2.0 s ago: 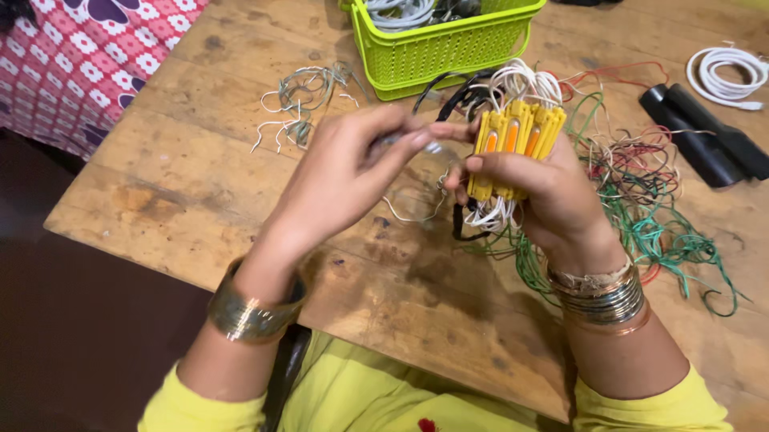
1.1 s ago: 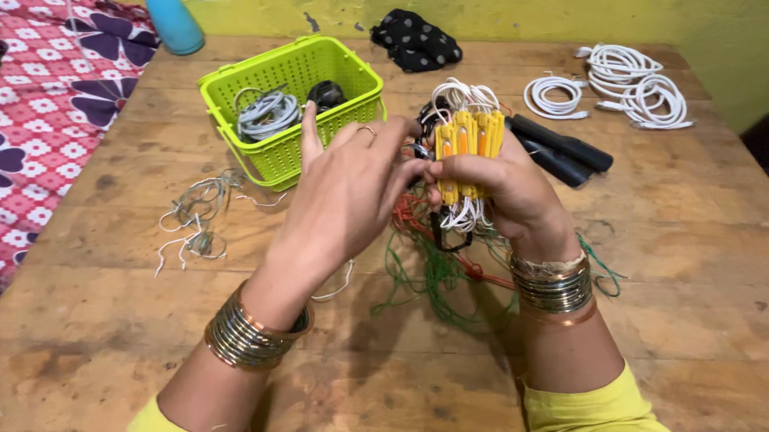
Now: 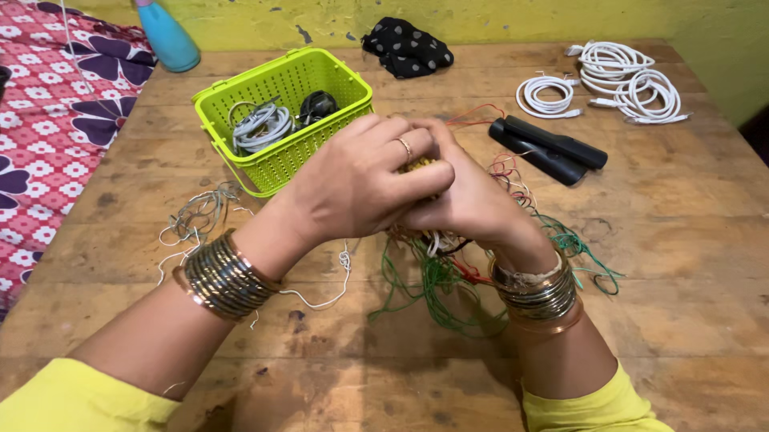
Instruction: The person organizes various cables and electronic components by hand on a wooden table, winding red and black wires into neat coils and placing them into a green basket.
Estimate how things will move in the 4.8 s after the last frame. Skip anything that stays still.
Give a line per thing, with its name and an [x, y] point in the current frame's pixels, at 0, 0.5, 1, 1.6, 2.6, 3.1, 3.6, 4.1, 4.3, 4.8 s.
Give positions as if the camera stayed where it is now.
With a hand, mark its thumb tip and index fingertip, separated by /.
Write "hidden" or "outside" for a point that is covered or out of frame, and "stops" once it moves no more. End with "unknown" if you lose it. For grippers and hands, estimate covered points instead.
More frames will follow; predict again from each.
yellow LED module bundle: [419, 170] [416, 212] [411, 213] [380, 215] [459, 133] [464, 133] [455, 136] [450, 136] [455, 137] [415, 163]
gray tie strip: hidden [423, 203] [395, 222] [393, 226] [473, 143] [485, 141] [476, 145] [465, 150] [470, 146] [422, 168]
left hand: [428, 194]/[446, 173] [426, 195]/[418, 173] [410, 184]/[409, 163] [410, 188]/[413, 177] [354, 132]/[367, 117] [406, 176]/[378, 163] [409, 176]/[400, 166] [405, 222]/[403, 213] [403, 227]/[401, 218] [392, 238]/[401, 225]
right hand: [403, 219]/[398, 134] [393, 249]/[382, 114] [389, 256]/[374, 223] [386, 255]/[358, 199] [438, 171]/[437, 162] [451, 163]/[437, 161] [444, 167]/[423, 154] [431, 177]/[433, 171] [435, 171]/[440, 168] [402, 196]/[414, 155]

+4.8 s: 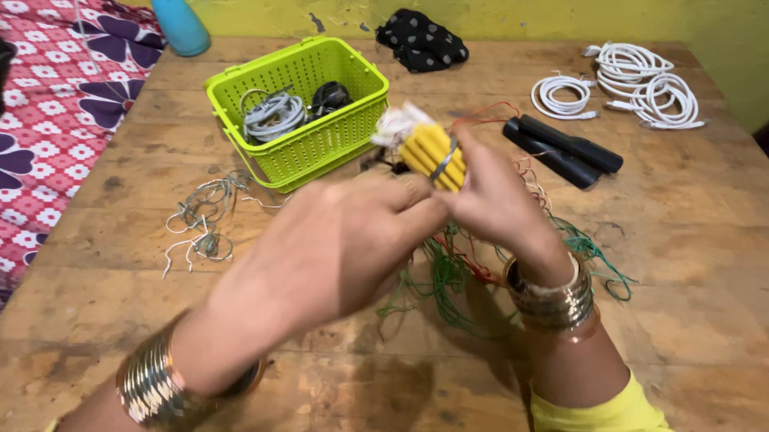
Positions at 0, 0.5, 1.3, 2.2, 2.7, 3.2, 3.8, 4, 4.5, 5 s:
yellow LED module bundle: [433, 156] [458, 140] [476, 128] [454, 141] [439, 171] [436, 171] [450, 197] [454, 205] [455, 196] [454, 196]
gray tie strip: [443, 161] [482, 154] [500, 137] [470, 154] [438, 169] [425, 161] [443, 185] [450, 190] [444, 179] [445, 185]
left hand: [413, 233]/[423, 219] [412, 132]/[421, 131] [406, 176]/[423, 146] [405, 200]/[413, 181] [421, 190]/[424, 182] [410, 188]/[416, 178] [426, 202]/[433, 196] [437, 219]/[443, 205] [446, 189]/[441, 176] [441, 174]/[443, 160]
right hand: [419, 189]/[431, 147] [441, 182]/[432, 122] [471, 143]/[442, 148] [426, 169]/[428, 116] [458, 126]/[442, 125] [485, 122]/[517, 87] [469, 153]/[468, 131] [466, 161]/[467, 146] [450, 169]/[452, 154] [442, 170]/[446, 152]

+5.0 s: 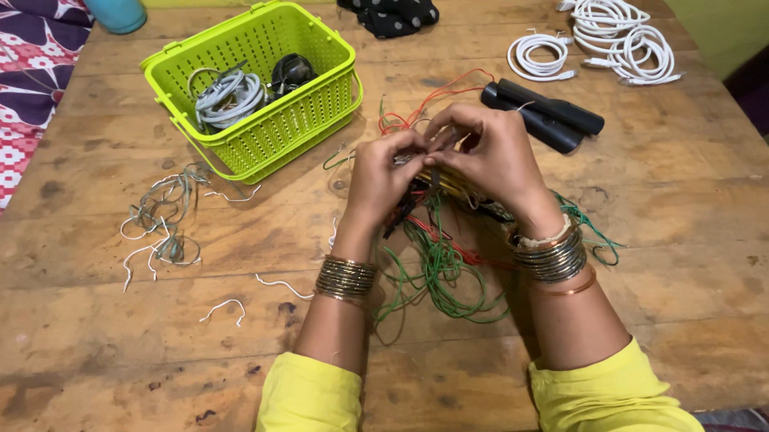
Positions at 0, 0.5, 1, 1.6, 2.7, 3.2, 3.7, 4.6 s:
gray tie strip: [433, 170] [428, 183] [443, 182] [442, 187] [445, 178] [443, 178] [444, 183] [440, 171]
left hand: [427, 159]/[428, 143] [422, 168]/[425, 160] [441, 163]/[424, 165] [441, 165]/[427, 166] [447, 179]/[442, 165] [438, 180]/[437, 170] [441, 177]/[436, 170] [434, 165]/[439, 156]
right hand: [428, 155]/[432, 135] [435, 178]/[430, 160] [455, 156]/[448, 148] [454, 172]/[458, 169] [458, 175]/[452, 167] [458, 175]/[460, 166] [456, 182]/[451, 179] [449, 171]/[451, 162]

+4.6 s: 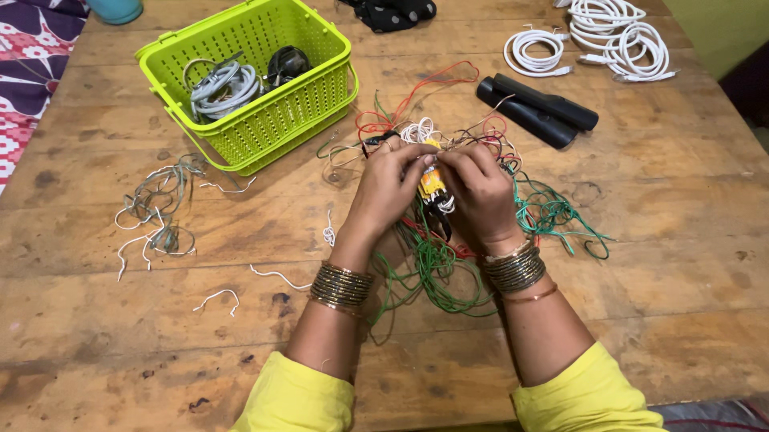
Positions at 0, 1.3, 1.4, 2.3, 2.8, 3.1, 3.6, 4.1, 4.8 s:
yellow LED module bundle: [430, 175] [429, 172] [428, 169] [465, 172] [461, 101] outside outside [356, 8] [399, 45]
gray tie strip: [431, 164] [428, 169] [427, 169] [460, 167] [444, 106] outside outside [355, 2] [399, 45]
left hand: [426, 159]/[431, 150] [411, 157]/[407, 155] [410, 156]/[406, 154] [446, 190]/[467, 132] [450, 141]/[455, 67] [378, 26]/outside outside [360, 22]/[371, 6] [429, 87]/[398, 36]
right hand: [440, 165]/[442, 156] [428, 177]/[456, 148] [424, 183]/[453, 145] [483, 166]/[493, 130] [527, 33]/outside [417, 114]/[424, 16] [415, 68]/[407, 74] [446, 58]/[452, 43] [452, 44]/[456, 22]

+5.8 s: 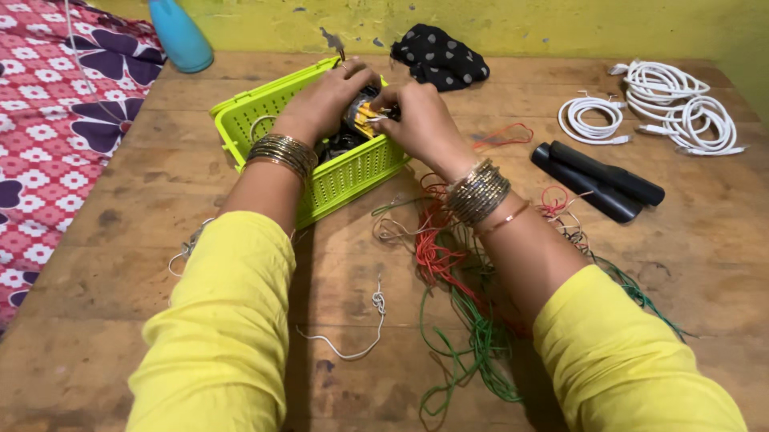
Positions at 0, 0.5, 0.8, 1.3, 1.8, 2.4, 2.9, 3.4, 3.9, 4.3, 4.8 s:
yellow LED module bundle: [367, 114] [363, 119] [363, 113] [363, 116] [362, 114] [357, 114] stops
gray tie strip: [362, 95] [360, 101] [358, 104] [360, 111] [362, 112] [356, 110] stops
left hand: [351, 100]/[374, 80] [351, 96]/[350, 82] [349, 101]/[346, 80] [351, 112]/[344, 72] [354, 110]/[366, 60] [340, 106]/[347, 62] [347, 89]/[348, 71] [343, 93]/[349, 91] [335, 107]/[339, 94] [329, 96]/[336, 92] [313, 98]/[315, 92]
right hand: [377, 123]/[375, 105] [378, 127]/[371, 114] [388, 108]/[386, 112] [384, 124]/[383, 108] [379, 95]/[374, 81] [406, 124]/[393, 114] [391, 126]/[388, 120] [391, 123]/[382, 125] [372, 131]/[371, 124] [376, 133]/[370, 129] [421, 122]/[423, 115]

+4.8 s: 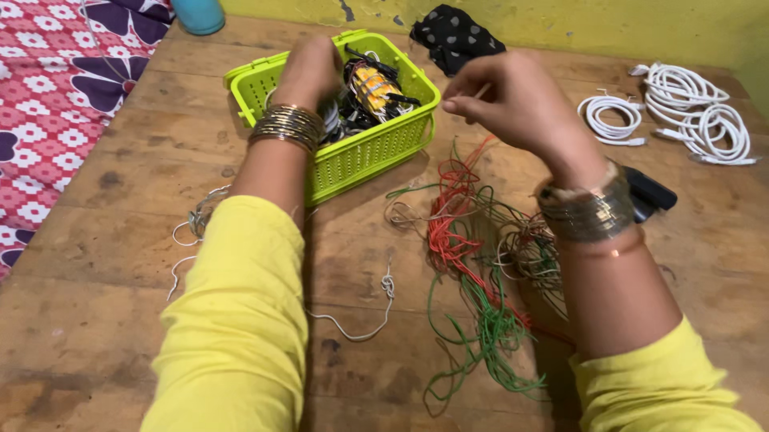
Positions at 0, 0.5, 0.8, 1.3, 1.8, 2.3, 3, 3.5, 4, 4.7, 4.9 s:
red wire: hidden [580, 255] [577, 284] [582, 294] [591, 274] [565, 228] [571, 224] [549, 243] [592, 188] [616, 183] [587, 190]
orange wire: [453, 216] [453, 216] [453, 216] [453, 216] [453, 216] [440, 197] [424, 187] stops
green wire: [493, 330] [493, 330] [493, 330] [493, 330] [499, 331] [451, 280] [470, 329] stops
teal wire: hidden [614, 321] [614, 321] [614, 321] [651, 330] [595, 315] [593, 320] [573, 335] stops
tangled beige and black wires: [529, 250] [529, 250] [533, 269] [547, 283] [571, 281] [526, 246] [541, 288] [530, 305] stops
right hand: [449, 105]/[451, 99] [592, 184]/[578, 174] [563, 245]/[552, 227] [549, 272]/[533, 237] [597, 255]/[577, 221] [623, 239]/[613, 214] [612, 222]/[605, 210] [568, 238]/[558, 214] [632, 171]/[627, 167] [589, 190]/[605, 128] [589, 227]/[601, 148]

